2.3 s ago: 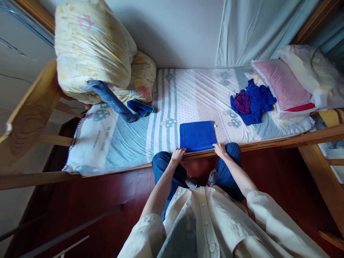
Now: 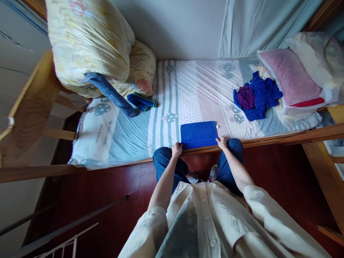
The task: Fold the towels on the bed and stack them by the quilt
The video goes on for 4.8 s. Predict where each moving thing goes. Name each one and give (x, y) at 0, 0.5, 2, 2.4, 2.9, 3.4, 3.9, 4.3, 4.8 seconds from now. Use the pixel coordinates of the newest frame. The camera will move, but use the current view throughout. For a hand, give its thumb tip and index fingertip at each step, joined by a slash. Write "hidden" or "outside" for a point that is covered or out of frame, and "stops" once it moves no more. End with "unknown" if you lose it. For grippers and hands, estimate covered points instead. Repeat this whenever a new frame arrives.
left hand: (181, 144)/(181, 144) (188, 148)/(188, 141) (182, 151)/(187, 144) (182, 144)/(183, 141) (180, 141)/(180, 140) (180, 142)/(180, 141) (180, 142)/(180, 141) (188, 146)/(187, 138) (185, 145)/(187, 139)
right hand: (216, 139)/(216, 139) (212, 143)/(210, 139) (219, 143)/(213, 140) (215, 137)/(214, 135) (216, 135)/(216, 136) (216, 136)/(217, 138) (216, 136)/(216, 138) (212, 142)/(208, 137) (216, 140)/(212, 136)

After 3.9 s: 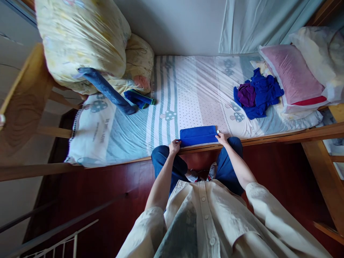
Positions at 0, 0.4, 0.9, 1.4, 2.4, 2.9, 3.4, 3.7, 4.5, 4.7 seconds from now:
blue towel: (199, 136) (198, 135) (198, 135) (199, 141) (198, 137) (198, 138) (197, 137) (195, 138) (192, 131) (179, 129)
blue towel: hidden hidden hidden (245, 109) (245, 129) (257, 142) (249, 160) (257, 163) (251, 126) hidden
left hand: (179, 141)/(179, 140) (187, 145)/(186, 137) (184, 144)/(186, 137) (182, 150)/(187, 144) (180, 139)/(179, 138) (179, 139)/(179, 139) (181, 139)/(177, 140) (183, 138)/(180, 140) (188, 127)/(182, 123) (168, 120)/(164, 112)
right hand: (215, 135)/(216, 137) (212, 141)/(208, 135) (216, 139)/(211, 134) (216, 144)/(211, 140) (215, 134)/(215, 134) (215, 133)/(215, 135) (212, 132)/(211, 129) (207, 140)/(205, 134) (186, 135)/(183, 123) (171, 127)/(173, 122)

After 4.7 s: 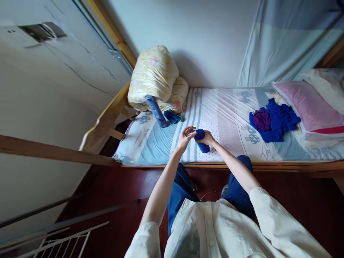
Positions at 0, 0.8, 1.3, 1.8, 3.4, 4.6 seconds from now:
blue towel: (202, 141) (152, 114) (154, 115) (156, 115) (159, 116) (159, 116)
left hand: (195, 133)/(192, 127) (164, 124)/(161, 122) (165, 124)/(161, 123) (165, 125)/(161, 123) (215, 166)/(221, 156) (213, 163)/(221, 157)
right hand: (195, 140)/(197, 136) (142, 110)/(148, 108) (147, 111)/(152, 109) (150, 113)/(156, 110) (261, 141)/(266, 137) (283, 120)/(283, 119)

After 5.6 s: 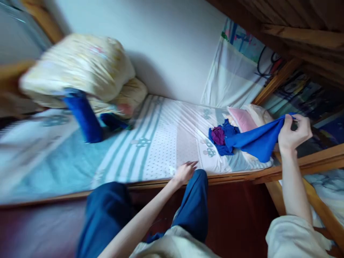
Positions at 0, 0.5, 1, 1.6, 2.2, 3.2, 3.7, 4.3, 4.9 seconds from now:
left hand: (193, 169)/(197, 163) (249, 175)/(241, 163) (221, 166)/(228, 162) (166, 166)/(163, 163) (103, 153)/(107, 154) (61, 129)/(63, 134) (18, 163)/(25, 166) (82, 136)/(87, 139) (86, 149)/(94, 151)
right hand: (285, 116)/(285, 118) (247, 164)/(248, 164) (249, 182)/(247, 178) (297, 135)/(290, 133) (272, 137)/(270, 135) (238, 149)/(239, 150) (234, 161)/(236, 161) (214, 139)/(216, 141) (211, 148)/(209, 148)

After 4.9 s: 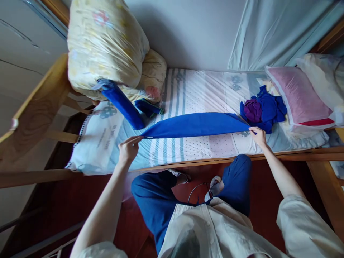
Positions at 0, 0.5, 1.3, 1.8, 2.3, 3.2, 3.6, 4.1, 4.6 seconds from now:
left hand: (138, 140)/(144, 140) (152, 158)/(157, 158) (186, 145)/(185, 139) (186, 145)/(185, 139) (186, 146)/(185, 139) (186, 145)/(185, 138) (197, 142)/(198, 135) (157, 148)/(159, 142) (195, 141)/(198, 134)
right hand: (250, 131)/(247, 130) (242, 147)/(239, 148) (188, 144)/(186, 137) (206, 142)/(204, 135) (235, 138)/(235, 133) (193, 142)/(194, 134) stops

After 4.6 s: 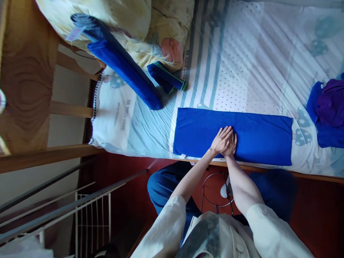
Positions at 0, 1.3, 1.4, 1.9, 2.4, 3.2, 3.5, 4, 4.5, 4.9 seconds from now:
left hand: (226, 139)/(231, 129) (210, 124)/(209, 113) (210, 124)/(208, 113) (210, 124)/(207, 112) (210, 124)/(207, 112) (226, 163)/(230, 153) (231, 170)/(236, 164) (233, 135)/(236, 128) (240, 118)/(241, 109) (241, 114)/(239, 112)
right hand: (221, 139)/(224, 129) (213, 133)/(212, 123) (216, 131)/(214, 121) (266, 125)/(271, 116) (278, 125)/(284, 116) (253, 154)/(257, 145) (239, 167)/(235, 160) (233, 161)/(229, 161) (232, 157)/(228, 159) (232, 157)/(227, 159)

